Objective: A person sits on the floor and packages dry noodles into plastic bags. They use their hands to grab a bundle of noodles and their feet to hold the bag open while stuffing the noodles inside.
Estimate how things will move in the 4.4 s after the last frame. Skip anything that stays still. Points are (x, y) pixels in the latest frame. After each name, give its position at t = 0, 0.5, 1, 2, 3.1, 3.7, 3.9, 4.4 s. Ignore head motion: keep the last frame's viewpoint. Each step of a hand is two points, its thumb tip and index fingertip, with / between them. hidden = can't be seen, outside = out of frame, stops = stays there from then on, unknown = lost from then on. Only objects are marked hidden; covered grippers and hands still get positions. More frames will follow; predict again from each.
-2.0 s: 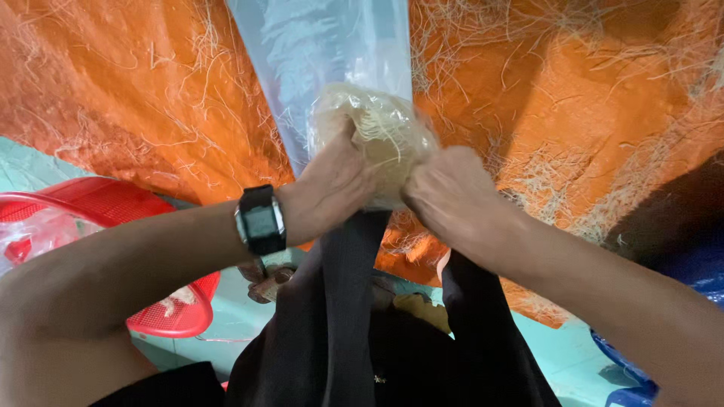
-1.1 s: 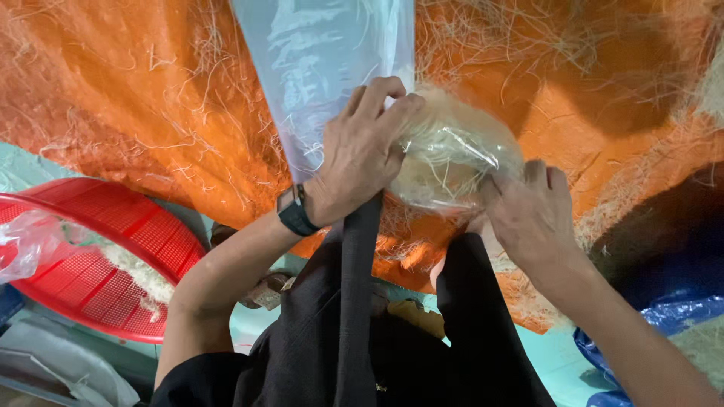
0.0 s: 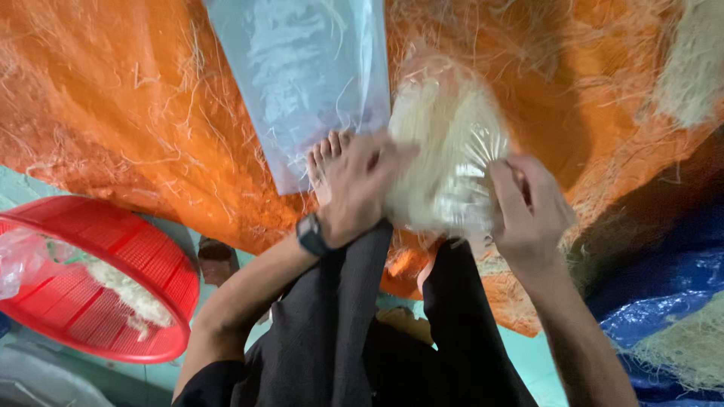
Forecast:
clear plastic bag filled with noodles: (447, 153) (458, 180) (437, 142) (469, 91) (410, 107) (511, 152) (514, 152) (486, 163)
small wad of noodle scraps: hidden hidden hidden (566, 260) (566, 260) (582, 264) (570, 259) (625, 284)
left hand: (383, 169)/(410, 145) (408, 246)/(449, 272) (387, 144)/(408, 137) (415, 154)/(421, 163) (408, 172)/(398, 206) (487, 210)/(489, 212) (495, 215)/(492, 214) (469, 219)/(481, 212)
right hand: (498, 183)/(491, 167) (510, 228)/(517, 228) (497, 155)/(496, 145) (606, 183)/(598, 174) (515, 185)/(523, 169) (528, 253)/(535, 249) (547, 265)/(549, 260) (612, 291)/(612, 279)

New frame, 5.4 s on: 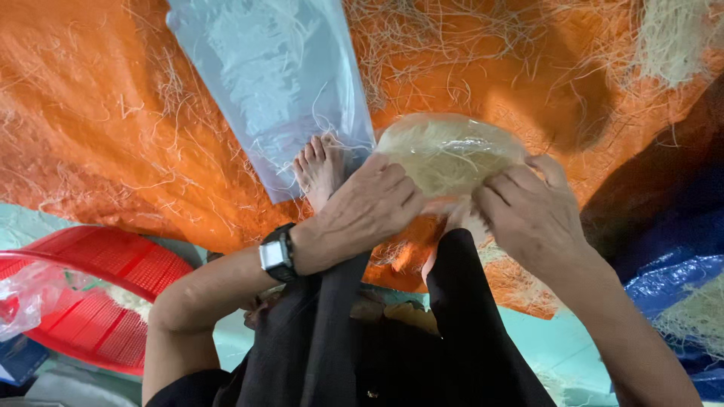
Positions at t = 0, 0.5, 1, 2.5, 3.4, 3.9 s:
clear plastic bag filled with noodles: (450, 158) (446, 166) (436, 166) outside outside hidden
left hand: (414, 209)/(412, 206) (424, 148)/(424, 145) (412, 182)/(412, 177) outside (383, 219)/(432, 183) (383, 249)/(466, 226)
right hand: (472, 214)/(484, 196) (454, 156)/(477, 142) (484, 182)/(490, 187) outside outside outside

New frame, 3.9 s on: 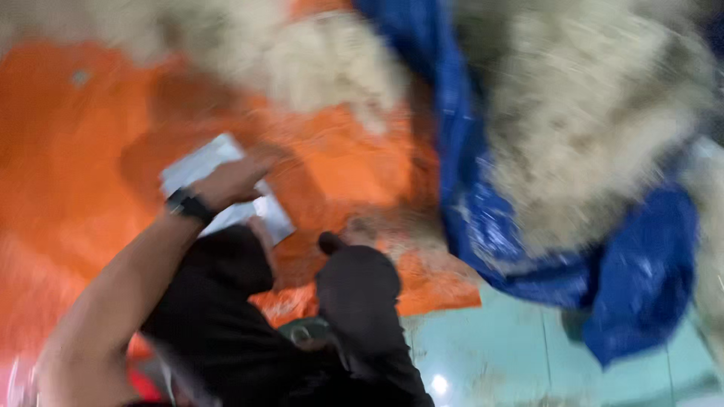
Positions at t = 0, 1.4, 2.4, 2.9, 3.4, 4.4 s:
thin bunch of straight dry noodles: hidden (386, 69) (399, 70) (408, 76) (431, 175) (319, 186)
left hand: (261, 200)/(282, 166) (362, 99)/(377, 89) (384, 80)/(387, 80) (370, 109)/(388, 102) (373, 104)/(386, 97) (300, 221)/(298, 223)
right hand: (325, 247)/(343, 281) (389, 110)/(392, 115) (388, 99)/(396, 101) (400, 100)/(406, 112) (431, 229)/(434, 239) (339, 208)/(338, 221)

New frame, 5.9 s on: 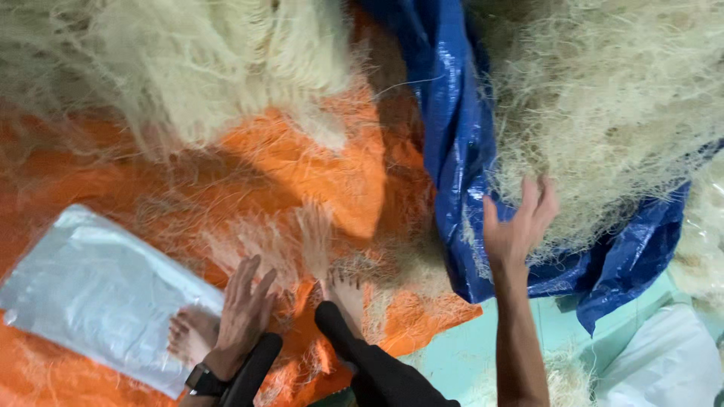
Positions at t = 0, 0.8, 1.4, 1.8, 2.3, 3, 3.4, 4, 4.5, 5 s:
clump of tangled dry noodles: (529, 187) (527, 181) (531, 181) (484, 242) (453, 254) (360, 267) (290, 272) (291, 271) (291, 279) (291, 279)
left hand: (272, 298)/(274, 279) (268, 295)/(271, 280) (271, 292)/(273, 278) (277, 295)/(281, 282) (418, 318)/(459, 256) (343, 291)/(344, 238) (285, 298)/(267, 266) (310, 305)/(300, 263) (301, 231)/(309, 213) (261, 109)/(335, 96)
right hand: (487, 201)/(527, 185) (516, 201)/(528, 191) (519, 190)/(528, 188) (473, 280)/(476, 273) (450, 299)/(450, 295) (358, 304)/(361, 224) (292, 266)/(303, 252) (339, 158)/(356, 139) (306, 145)/(326, 123) (325, 135)/(339, 120)

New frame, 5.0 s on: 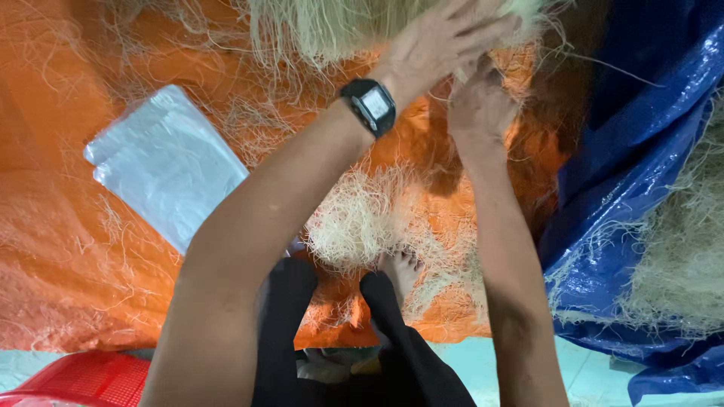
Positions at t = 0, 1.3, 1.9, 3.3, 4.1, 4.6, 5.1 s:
thick bundle of long dry noodles: (466, 62) (361, 205) (350, 223) (348, 217) (348, 217) (337, 210) (381, 215)
left hand: (409, 34)/(510, 48) (311, 272)/(304, 239) (330, 291)/(326, 282) (336, 266)/(335, 269) (324, 269)/(318, 266) (328, 246)/(290, 199) (317, 256)/(301, 215)
right hand: (460, 89)/(486, 77) (365, 325)/(372, 310) (363, 297)/(367, 305) (386, 281)/(385, 281) (400, 261)/(392, 270) (359, 231)/(414, 187) (430, 256)/(431, 252)

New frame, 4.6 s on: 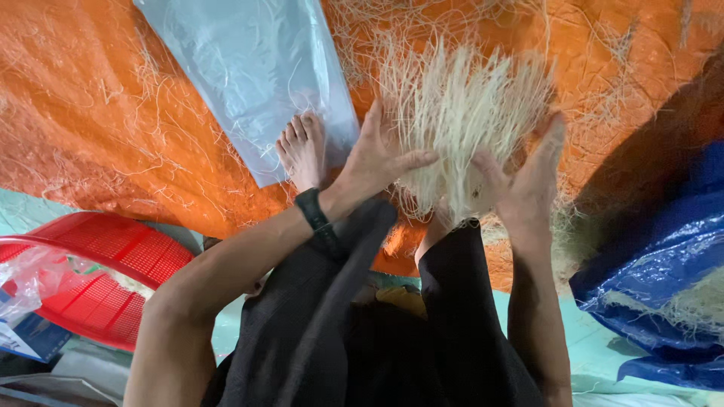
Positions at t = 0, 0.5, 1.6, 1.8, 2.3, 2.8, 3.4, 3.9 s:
thick bundle of long dry noodles: (464, 127) (497, 147) (501, 129) stops
flat empty plastic bags: (255, 62) (255, 62) (215, 80) (214, 81) (209, 66) (211, 55) (158, 50) (170, 56)
left hand: (432, 169)/(386, 99) (405, 178)/(396, 122) (274, 160)/(280, 139) (285, 169)/(283, 155) (297, 180)/(289, 164) (274, 149)/(266, 136) (273, 135)/(269, 138) (280, 133)/(272, 142)
right hand: (474, 160)/(562, 121) (514, 207)/(513, 203) (550, 181)/(553, 184) (379, 225)/(381, 220) (329, 151)/(335, 135) (325, 117)/(333, 105) (288, 139)/(286, 108) (280, 138)/(295, 130)

